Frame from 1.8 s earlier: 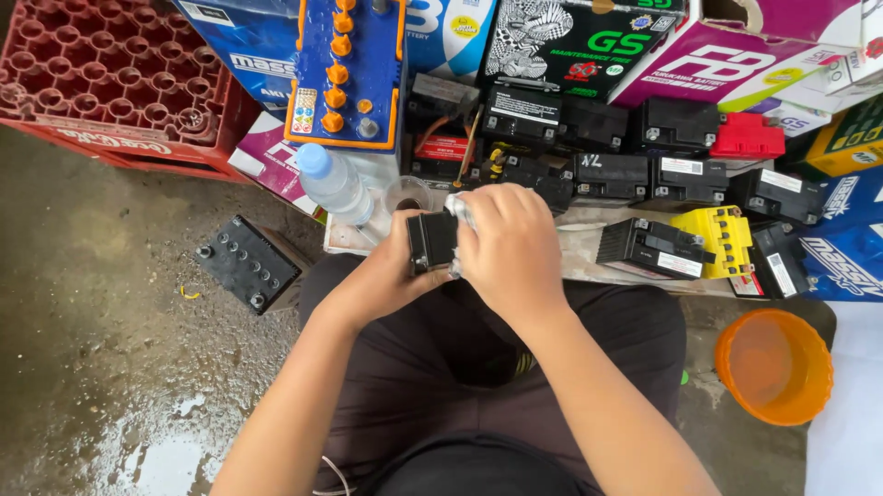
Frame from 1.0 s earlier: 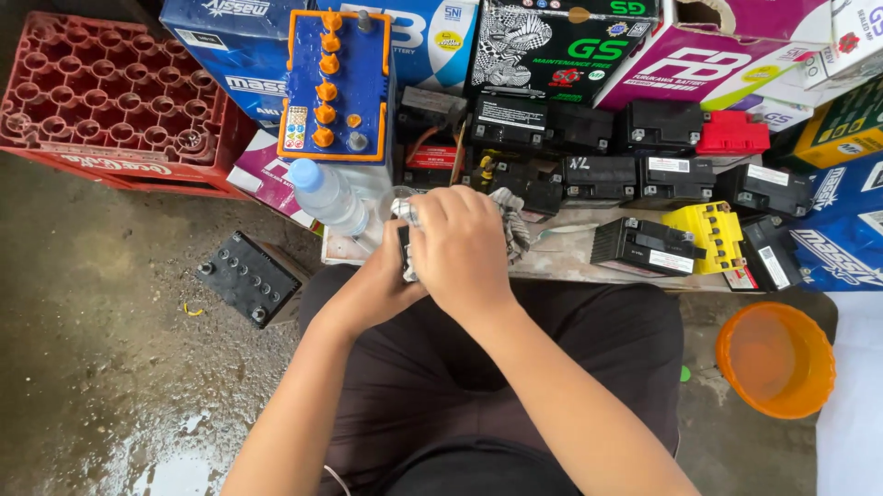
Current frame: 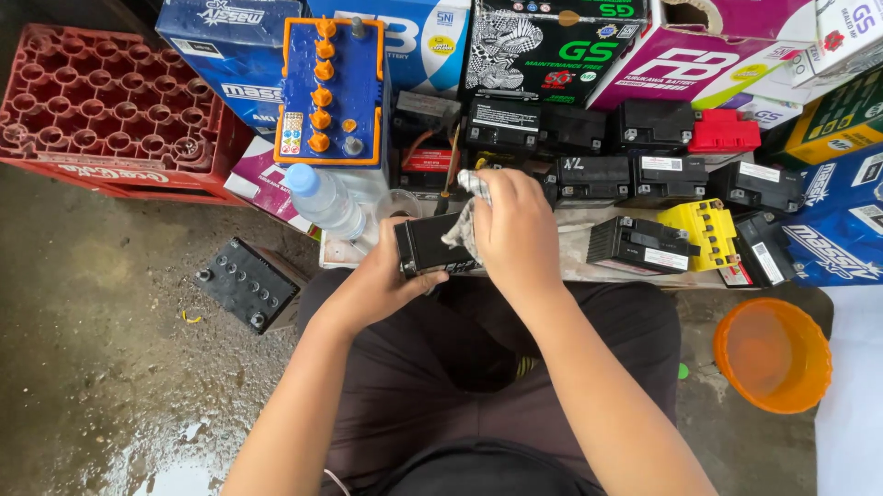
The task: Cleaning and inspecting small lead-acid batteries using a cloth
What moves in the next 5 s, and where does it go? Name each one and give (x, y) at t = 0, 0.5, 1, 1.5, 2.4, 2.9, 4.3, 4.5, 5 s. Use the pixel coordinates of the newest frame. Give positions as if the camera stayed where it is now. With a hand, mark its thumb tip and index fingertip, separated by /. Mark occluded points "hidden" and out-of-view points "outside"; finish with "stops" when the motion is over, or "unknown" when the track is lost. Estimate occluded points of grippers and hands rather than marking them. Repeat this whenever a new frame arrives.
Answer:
black Yuasa battery with white print: (441, 242) (455, 241) (455, 245) (411, 265) (455, 242) (444, 258) (446, 256) (444, 253) (436, 287)
grey-white checked cloth: (468, 220) (537, 284) (525, 287) (416, 230) (543, 267) (518, 284) (506, 273) (483, 292) (468, 254)
left hand: (442, 274)/(417, 223) (444, 274)/(419, 224) (445, 279)/(419, 227) (442, 282)/(415, 230) (452, 251)/(414, 206) (405, 258)/(436, 269) (432, 270)/(408, 257) (432, 270)/(406, 260) (437, 291)/(404, 278)
right hand: (483, 197)/(476, 179) (537, 255)/(547, 255) (528, 250)/(531, 235) (414, 240)/(404, 215) (543, 261)/(552, 223) (516, 286)/(528, 274) (509, 293)/(498, 264) (474, 322)/(465, 294) (468, 269)/(456, 247)

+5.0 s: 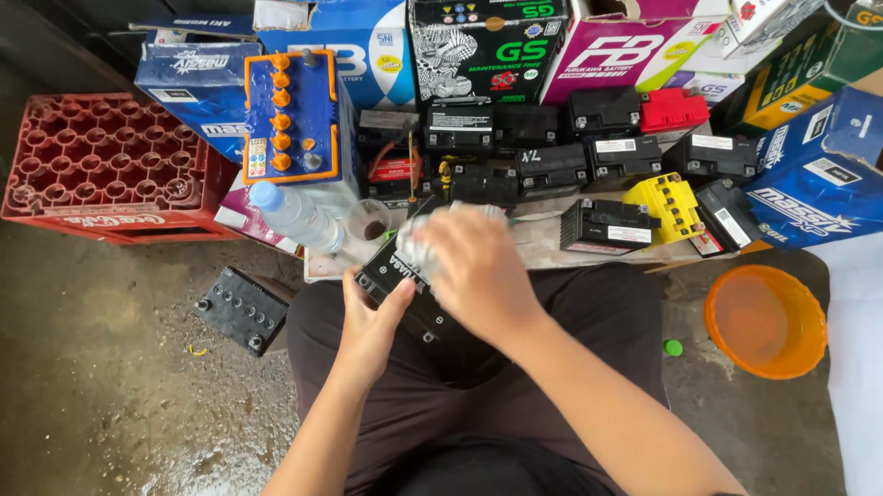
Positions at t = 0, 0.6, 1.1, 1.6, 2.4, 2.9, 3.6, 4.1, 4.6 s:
black Yuasa battery with white print: (411, 280) (409, 282) (412, 304) (424, 328) (408, 303) (410, 277) (420, 255) (425, 234) (426, 228)
grey-white checked cloth: (428, 241) (533, 319) (468, 314) (469, 293) (472, 375) (473, 329) (475, 280) (477, 265) (479, 261)
left hand: (411, 283)/(382, 275) (352, 282)/(389, 287) (362, 300)/(393, 294) (378, 314)/(407, 320) (360, 286)/(390, 297) (365, 249)/(396, 268) (377, 226)/(406, 264) (363, 218)/(414, 284) (410, 276)/(361, 196)
right hand: (431, 255)/(414, 235) (541, 306)/(528, 274) (470, 338)/(446, 293) (477, 309)/(454, 271) (462, 396)/(450, 359) (453, 282)/(421, 243) (459, 276)/(439, 214) (457, 259)/(446, 199) (458, 261)/(449, 194)

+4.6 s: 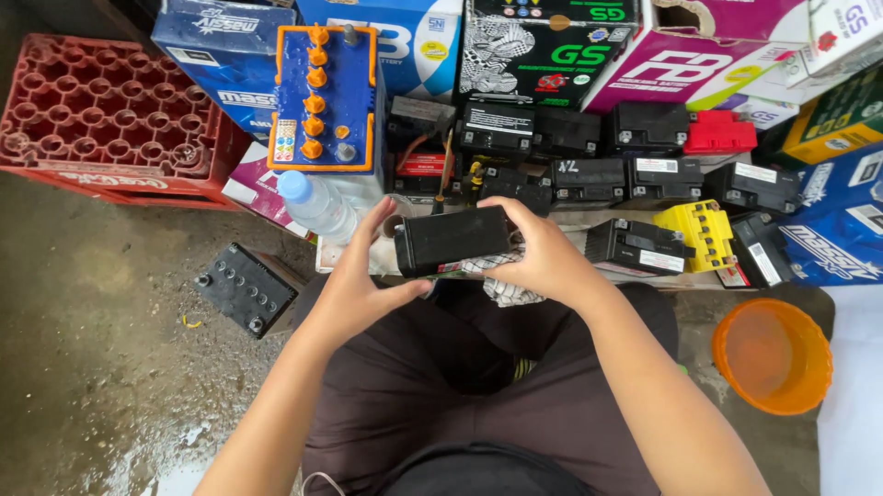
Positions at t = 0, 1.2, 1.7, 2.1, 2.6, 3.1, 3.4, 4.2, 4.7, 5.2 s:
black Yuasa battery with white print: (453, 238) (466, 226) (462, 230) (436, 238) (437, 240) (435, 240) (445, 236) (431, 241) (425, 242) (413, 245)
grey-white checked cloth: (505, 280) (420, 221) (416, 235) (474, 250) (482, 207) (477, 204) (442, 216) (481, 208) (468, 206) (451, 215)
left hand: (432, 288)/(387, 197) (421, 274)/(408, 222) (422, 274)/(408, 216) (427, 277)/(407, 217) (425, 278)/(407, 222) stops
right hand: (483, 278)/(480, 205) (385, 246)/(384, 224) (404, 259)/(389, 241) (480, 232)/(470, 209) (465, 220)/(467, 206) (461, 220)/(462, 208) (393, 238)/(396, 221) (460, 229)/(458, 215) (445, 230)/(441, 219) (421, 241)/(416, 227)

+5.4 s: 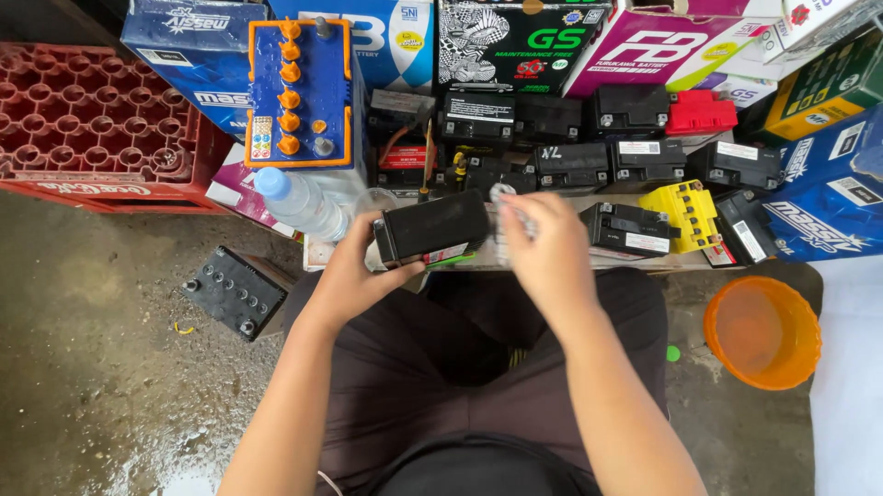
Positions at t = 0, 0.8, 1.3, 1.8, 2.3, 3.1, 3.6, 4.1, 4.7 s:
black Yuasa battery with white print: (432, 230) (436, 204) (462, 222) (446, 223) (422, 225) (464, 215) (464, 216) (426, 224) (421, 224)
grey-white checked cloth: (508, 220) (546, 295) (537, 289) (551, 268) (458, 197) (403, 209) (404, 207) (467, 195) (463, 197)
left hand: (415, 271)/(391, 216) (440, 245)/(431, 177) (463, 252)/(463, 188) (428, 265)/(401, 149) (431, 262)/(401, 195) (412, 249)/(399, 212) (420, 253)/(399, 200) (429, 260)/(400, 197) (424, 260)/(393, 197)
right hand: (500, 214)/(499, 204) (554, 272)/(547, 262) (553, 259)/(548, 250) (554, 257)/(579, 222) (439, 220)/(437, 197) (374, 233)/(366, 216) (382, 234)/(371, 217) (454, 212)/(456, 196) (448, 217)/(448, 201)

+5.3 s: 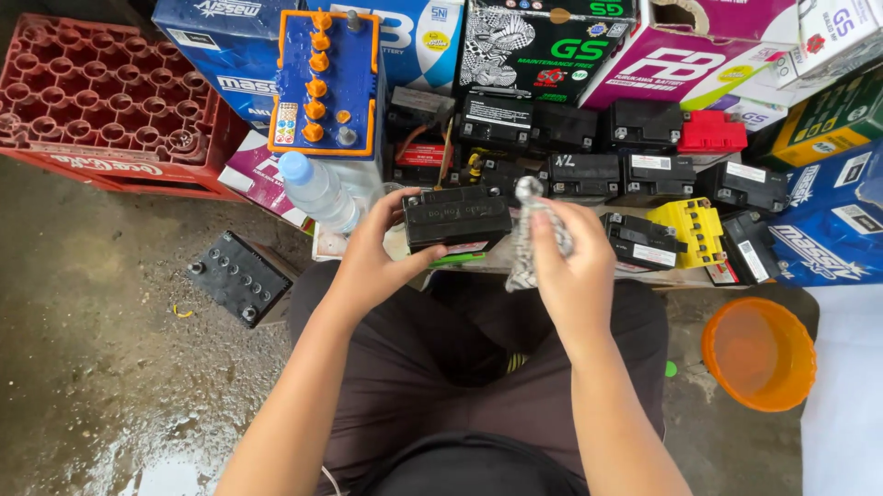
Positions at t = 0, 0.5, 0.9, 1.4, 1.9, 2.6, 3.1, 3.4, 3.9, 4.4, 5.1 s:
black Yuasa battery with white print: (457, 220) (447, 212) (430, 217) (432, 215) (430, 215) (431, 215) (430, 216) (434, 217) (444, 215) (451, 215) (481, 217)
grey-white checked cloth: (534, 234) (378, 304) (379, 201) (387, 232) (386, 225) (386, 200) (384, 218) (407, 269) (411, 270) (369, 239) (427, 221)
left hand: (441, 254)/(416, 186) (418, 333)/(382, 254) (405, 221)/(389, 187) (394, 235)/(404, 221) (399, 239)/(402, 225) (396, 204)/(404, 201) (397, 222)/(403, 226) (412, 267)/(417, 275) (414, 264)/(419, 265) (373, 239)/(377, 226) (433, 245)/(424, 219)
right hand: (535, 218)/(534, 205) (428, 343)/(391, 248) (425, 201)/(432, 171) (426, 192)/(443, 186) (432, 188)/(445, 190) (435, 185)/(446, 197) (432, 185)/(445, 194) (430, 191)/(443, 189) (422, 258)/(427, 168) (454, 252)/(458, 181) (464, 253)/(484, 188)

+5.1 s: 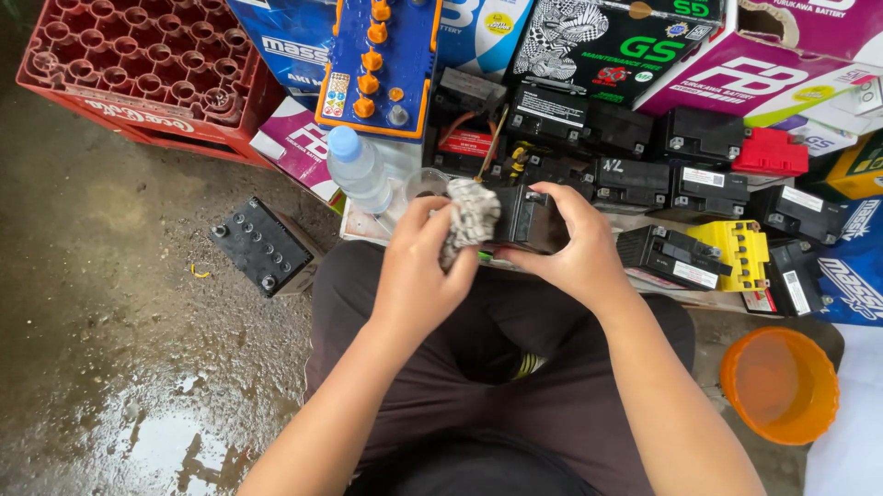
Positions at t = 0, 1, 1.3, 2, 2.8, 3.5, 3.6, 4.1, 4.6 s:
black Yuasa battery with white print: (521, 219) (512, 224) (576, 227) (570, 268) (586, 253) stops
grey-white checked cloth: (469, 218) (429, 217) (415, 269) (455, 272) (549, 296) (632, 315) (620, 316) stops
small plain black battery: (559, 172) (559, 172) (559, 172) (559, 172) (559, 172) (559, 172) (567, 187) (545, 189) (566, 162)
left hand: (473, 244)/(466, 216) (442, 241)/(424, 237) (421, 266)/(419, 248) (450, 261)/(454, 247) (533, 290)/(573, 280) (559, 204)/(591, 185) (555, 203)/(586, 161) (533, 220)/(556, 167) (558, 197)/(579, 135)
right hand: (500, 254)/(529, 189) (506, 258)/(545, 196) (568, 263)/(604, 204) (558, 297)/(570, 241) (504, 352)/(548, 276) (653, 309)/(654, 298) (637, 311)/(639, 301) (631, 302)/(630, 293) (632, 305)/(633, 295)

